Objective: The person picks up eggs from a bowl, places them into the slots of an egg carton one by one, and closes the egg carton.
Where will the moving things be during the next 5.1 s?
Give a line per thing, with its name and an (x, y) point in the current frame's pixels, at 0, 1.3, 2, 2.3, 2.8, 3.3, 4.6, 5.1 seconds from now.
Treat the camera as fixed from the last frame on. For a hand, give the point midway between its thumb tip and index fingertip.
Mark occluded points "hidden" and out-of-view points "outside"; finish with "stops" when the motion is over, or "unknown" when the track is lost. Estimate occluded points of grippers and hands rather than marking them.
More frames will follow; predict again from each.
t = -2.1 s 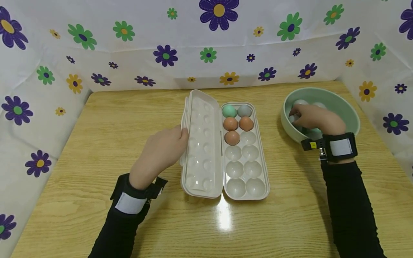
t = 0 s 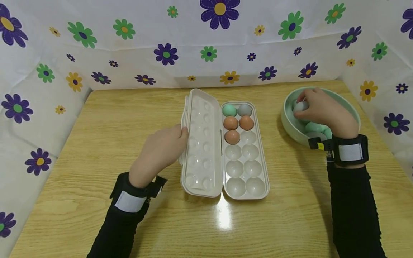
gray egg: (301, 108) (295, 108) (289, 108) (285, 110) (273, 116) (267, 118) (246, 131) (247, 133)
right hand: (286, 109) (279, 109) (272, 109) (268, 111) (255, 118) (250, 121) (234, 133) (234, 135)

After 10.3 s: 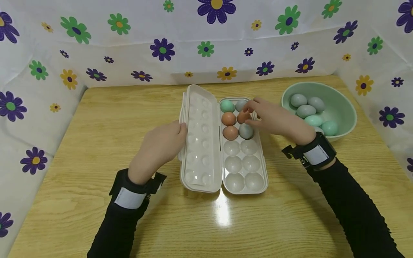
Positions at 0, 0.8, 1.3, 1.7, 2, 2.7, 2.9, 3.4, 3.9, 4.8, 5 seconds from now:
right hand: (237, 119) (266, 98) (286, 96) (297, 95) (299, 97) (296, 107) (297, 107) (296, 106) (296, 106) (297, 102) (297, 102)

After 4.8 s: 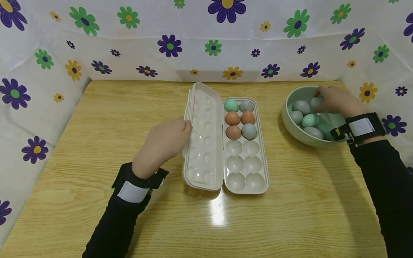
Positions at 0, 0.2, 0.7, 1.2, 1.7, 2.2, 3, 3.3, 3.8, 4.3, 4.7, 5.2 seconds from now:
gray egg: (317, 104) (317, 103) (317, 103) (318, 102) (316, 102) (315, 101) (311, 102) (310, 102) stops
right hand: (301, 105) (301, 105) (301, 104) (302, 104) (301, 105) (300, 104) (296, 104) (295, 104) (294, 104) stops

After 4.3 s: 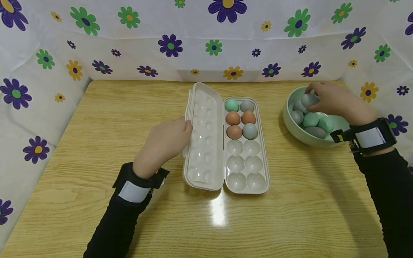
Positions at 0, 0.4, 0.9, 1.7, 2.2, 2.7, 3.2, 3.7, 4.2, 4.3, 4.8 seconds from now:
gray egg: (310, 101) (309, 100) (308, 100) (306, 100) (303, 102) (300, 103) (296, 105) (291, 107) (281, 113) (278, 115) (263, 123)
right hand: (294, 103) (293, 102) (292, 102) (289, 103) (287, 104) (283, 105) (280, 107) (275, 109) (265, 115) (262, 118) (249, 126)

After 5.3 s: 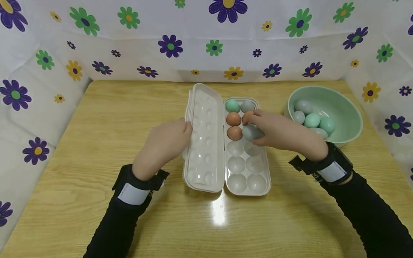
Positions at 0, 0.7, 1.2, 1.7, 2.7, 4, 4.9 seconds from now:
gray egg: (252, 133) (246, 138) (244, 140) (239, 145) (233, 151) stops
right hand: (240, 135) (235, 141) (234, 142) (230, 145) (226, 151) (224, 149) (235, 134)

